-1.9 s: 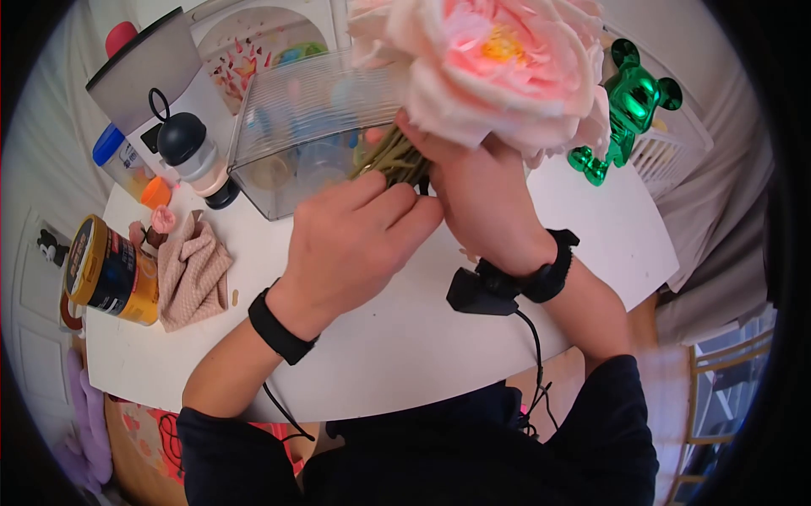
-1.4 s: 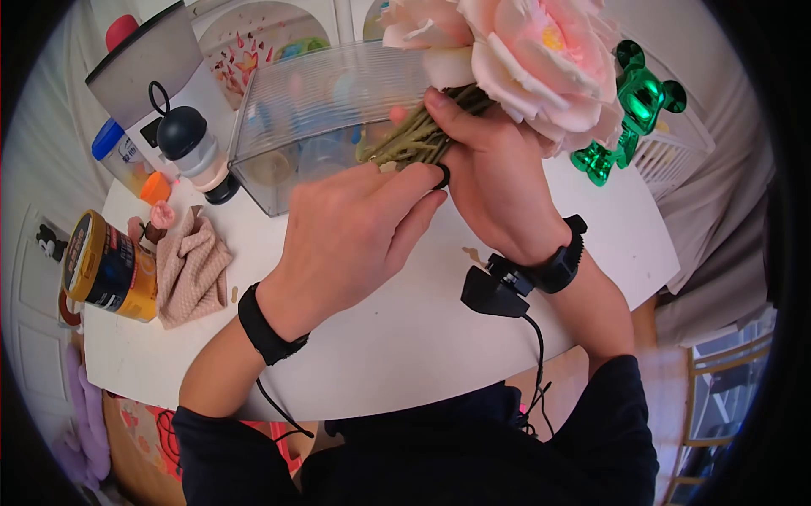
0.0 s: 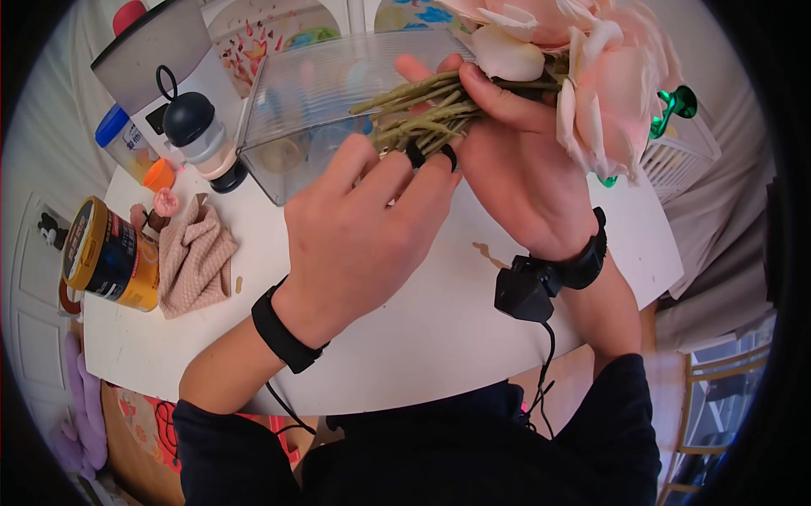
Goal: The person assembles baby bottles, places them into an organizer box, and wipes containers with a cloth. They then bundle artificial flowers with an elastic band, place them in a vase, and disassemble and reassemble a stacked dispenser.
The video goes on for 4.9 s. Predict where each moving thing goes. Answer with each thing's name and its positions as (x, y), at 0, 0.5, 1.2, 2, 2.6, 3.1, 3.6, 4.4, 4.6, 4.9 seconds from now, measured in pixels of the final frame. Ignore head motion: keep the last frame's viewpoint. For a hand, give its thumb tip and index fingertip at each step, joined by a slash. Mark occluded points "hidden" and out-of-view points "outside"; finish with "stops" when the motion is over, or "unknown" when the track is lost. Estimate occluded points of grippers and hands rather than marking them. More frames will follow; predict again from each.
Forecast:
bunch of pink artificial roses: (551, 76) (557, 75) (548, 74) (519, 71) (500, 68) (498, 68) (550, 56) stops
black elastic band: (431, 154) (434, 149) (438, 139) (419, 135) (424, 151) (416, 158) (409, 165) (406, 146) (405, 141) (391, 142)
left hand: (429, 178)/(434, 168) (427, 169)/(434, 148) (415, 185)/(419, 184) (402, 146)/(399, 128) (399, 156)/(406, 148) (432, 184)/(444, 174) (387, 168)/(393, 163) (415, 161)/(405, 131) (412, 158)/(400, 133) (416, 144)/(393, 127)
right hand: (478, 64)/(452, 54) (484, 61)/(455, 53) (477, 65)/(464, 43) (444, 92)/(423, 60) (425, 104)/(423, 82) (421, 113)/(422, 90) (479, 48)/(496, 26) (479, 48)/(489, 39) (481, 52)/(491, 39) (483, 56)/(483, 46)

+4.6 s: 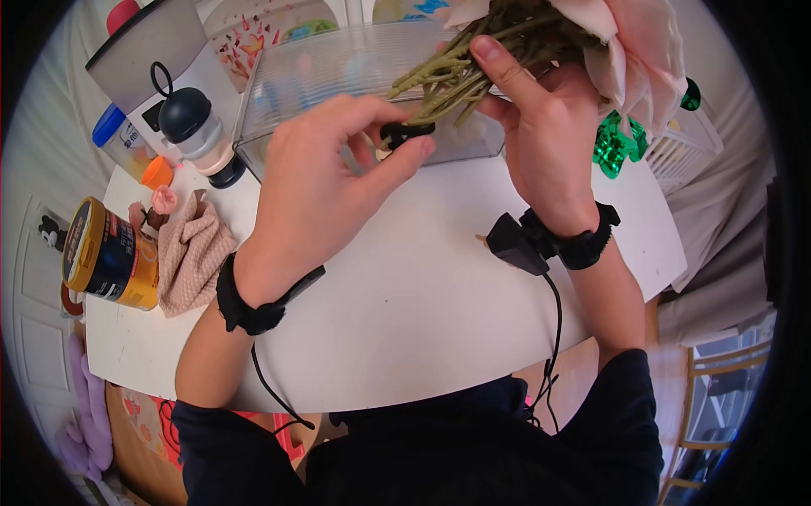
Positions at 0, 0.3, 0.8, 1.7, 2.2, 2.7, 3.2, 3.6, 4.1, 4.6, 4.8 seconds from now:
bunch of pink artificial roses: (558, 44) (556, 46) (549, 54) (547, 57) (552, 59) (575, 47) (583, 45) (507, 33) (440, 48) (440, 96) (442, 137)
black elastic band: (405, 132) (391, 132) (376, 145) (373, 158) (375, 158) (388, 110) (309, 138) (266, 212) (334, 222) stops
left hand: (413, 149)/(400, 123) (417, 134)/(392, 117) (407, 140)/(377, 124) (404, 143)/(392, 130) (410, 151)/(395, 130) (388, 127)/(382, 108) (288, 143)/(276, 143) (247, 199)/(244, 189) (381, 162)/(361, 157) (376, 173)/(375, 121) (378, 210)/(376, 161)
right hand: (482, 39)/(493, 27) (484, 43)/(484, 33) (486, 59)/(472, 40) (463, 44)/(455, 53) (478, 37)/(463, 44) (505, 33)/(494, 22) (522, 28)/(513, 30) (468, 74)/(471, 50) (398, 125)/(396, 121) (410, 178)/(403, 137) (431, 194)/(429, 143)

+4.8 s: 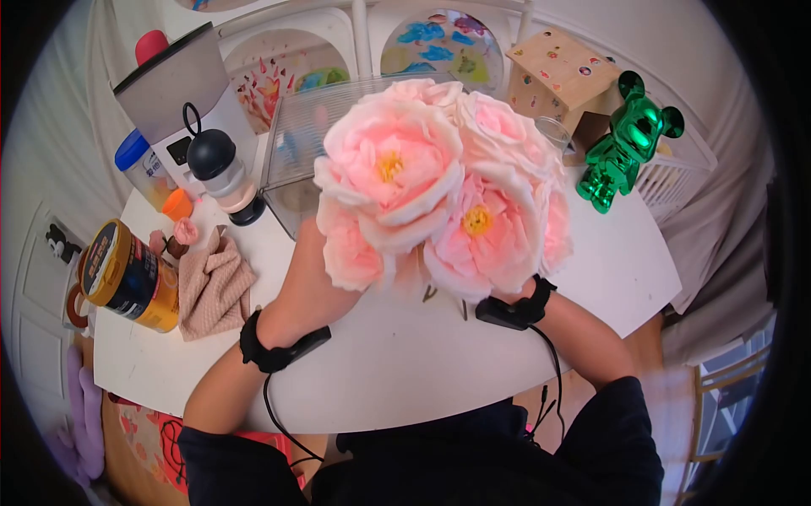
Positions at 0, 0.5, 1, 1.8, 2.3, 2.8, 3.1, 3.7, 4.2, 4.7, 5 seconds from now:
bunch of pink artificial roses: (444, 190) (431, 226) (429, 201) (451, 192) (464, 197) (459, 199) (456, 199) (441, 196) (443, 195) (433, 205) (435, 209)
left hand: (390, 253)/(388, 211) (383, 304)/(387, 265) (379, 272)/(372, 238) (330, 233)/(334, 211) (327, 240)/(330, 226) (324, 226)/(323, 207) (375, 246)/(373, 219) (343, 233)/(348, 215) (367, 238)/(368, 216) (370, 259)/(374, 236) (360, 244)/(372, 245)
right hand: (434, 239)/(433, 194) (437, 278)/(436, 235) (418, 278)/(408, 242) (423, 233)/(417, 229) (432, 235)/(425, 218) (432, 261)/(425, 231) (430, 261)/(416, 235) (425, 247)/(420, 233) (418, 254)/(420, 246) (392, 264)/(395, 252) (408, 263)/(412, 251)

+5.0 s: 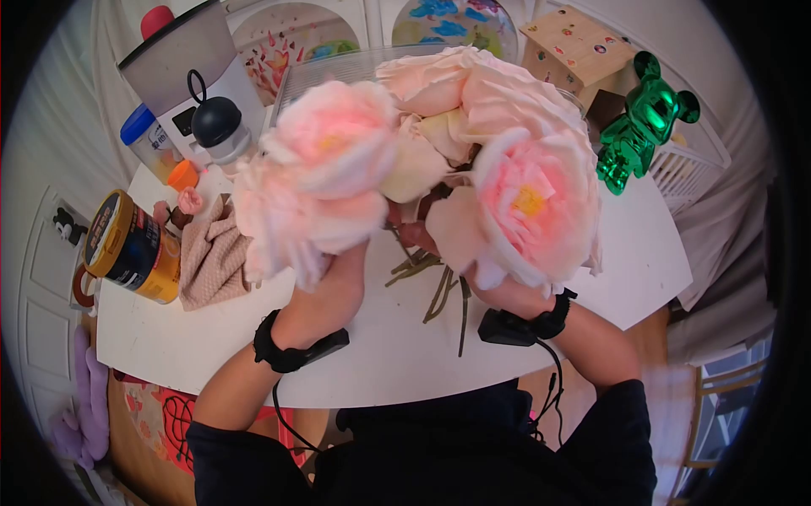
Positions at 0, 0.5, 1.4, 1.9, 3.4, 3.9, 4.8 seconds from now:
bunch of pink artificial roses: (444, 171) (484, 97) (465, 93) (504, 77) (502, 80) (458, 71) (444, 74)
left hand: (362, 203)/(377, 207) (278, 81)/(316, 108) (285, 67)/(292, 105) (282, 66)/(284, 103) (374, 141)/(382, 154) (359, 86)/(372, 108) (380, 76)/(383, 86)
right hand: (413, 227)/(418, 216) (436, 139)/(437, 151) (416, 149)/(406, 161) (447, 101)/(429, 96) (491, 83)/(449, 88) (453, 103)/(426, 100) (433, 103)/(396, 87)

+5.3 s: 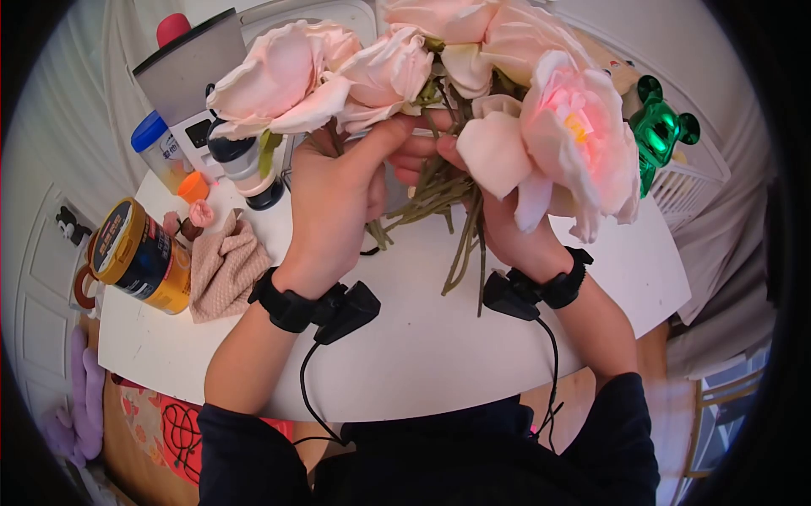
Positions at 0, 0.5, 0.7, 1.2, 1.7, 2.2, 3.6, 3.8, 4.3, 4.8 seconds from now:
bunch of pink artificial roses: (456, 114) (464, 111) (474, 114) (471, 112) (478, 109) (453, 127) (432, 188) (432, 182) (428, 171) (434, 151)
left hand: (408, 123)/(420, 130) (376, 97)/(362, 126) (358, 93)/(347, 107) (365, 93)/(356, 112) (393, 113)/(388, 126) (435, 137)/(424, 135) (367, 207)/(371, 192) (364, 196)/(366, 182) (362, 215)/(366, 202) (371, 182)/(372, 176)
right hand: (452, 162)/(423, 136) (440, 144)/(407, 136) (456, 134)/(422, 131) (455, 155)/(437, 139) (454, 145)/(449, 145) (478, 148)/(469, 134) (428, 193)/(428, 158) (430, 195)/(429, 159) (448, 194)/(444, 162) (459, 220)/(443, 187)

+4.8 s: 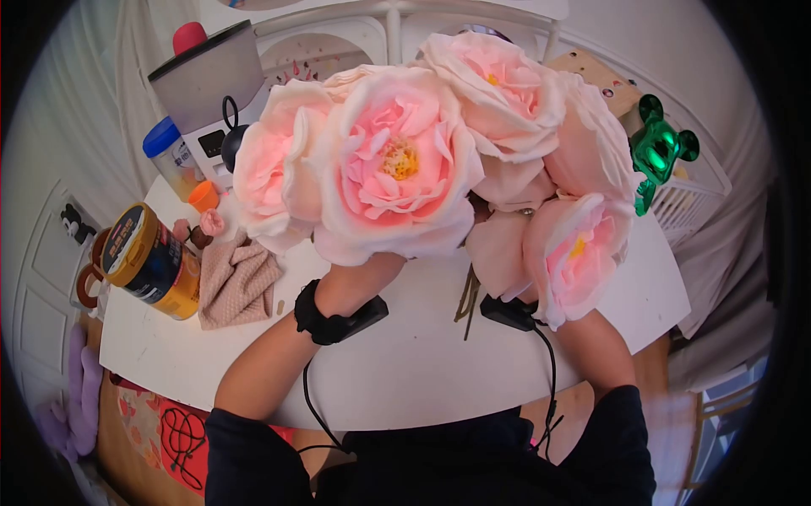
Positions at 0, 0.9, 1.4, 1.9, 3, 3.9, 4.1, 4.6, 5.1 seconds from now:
bunch of pink artificial roses: (444, 171) (450, 153) (442, 148) (432, 133) (449, 133) (439, 133) (436, 133) (444, 126) (454, 135)
left hand: (382, 200)/(384, 194) (430, 157)/(421, 142) (428, 161)/(415, 151) (440, 168)/(440, 167) (403, 144)/(405, 141) (339, 121)/(358, 151) (356, 124)/(362, 158) (372, 125)/(373, 138) (444, 160)/(415, 140)
right hand: (465, 238)/(451, 206) (429, 193)/(426, 151) (464, 175)/(447, 145) (457, 165)/(438, 178) (421, 213)/(424, 190) (452, 180)/(456, 145) (445, 177)/(447, 156) (453, 160)/(464, 149) (446, 172)/(457, 156)

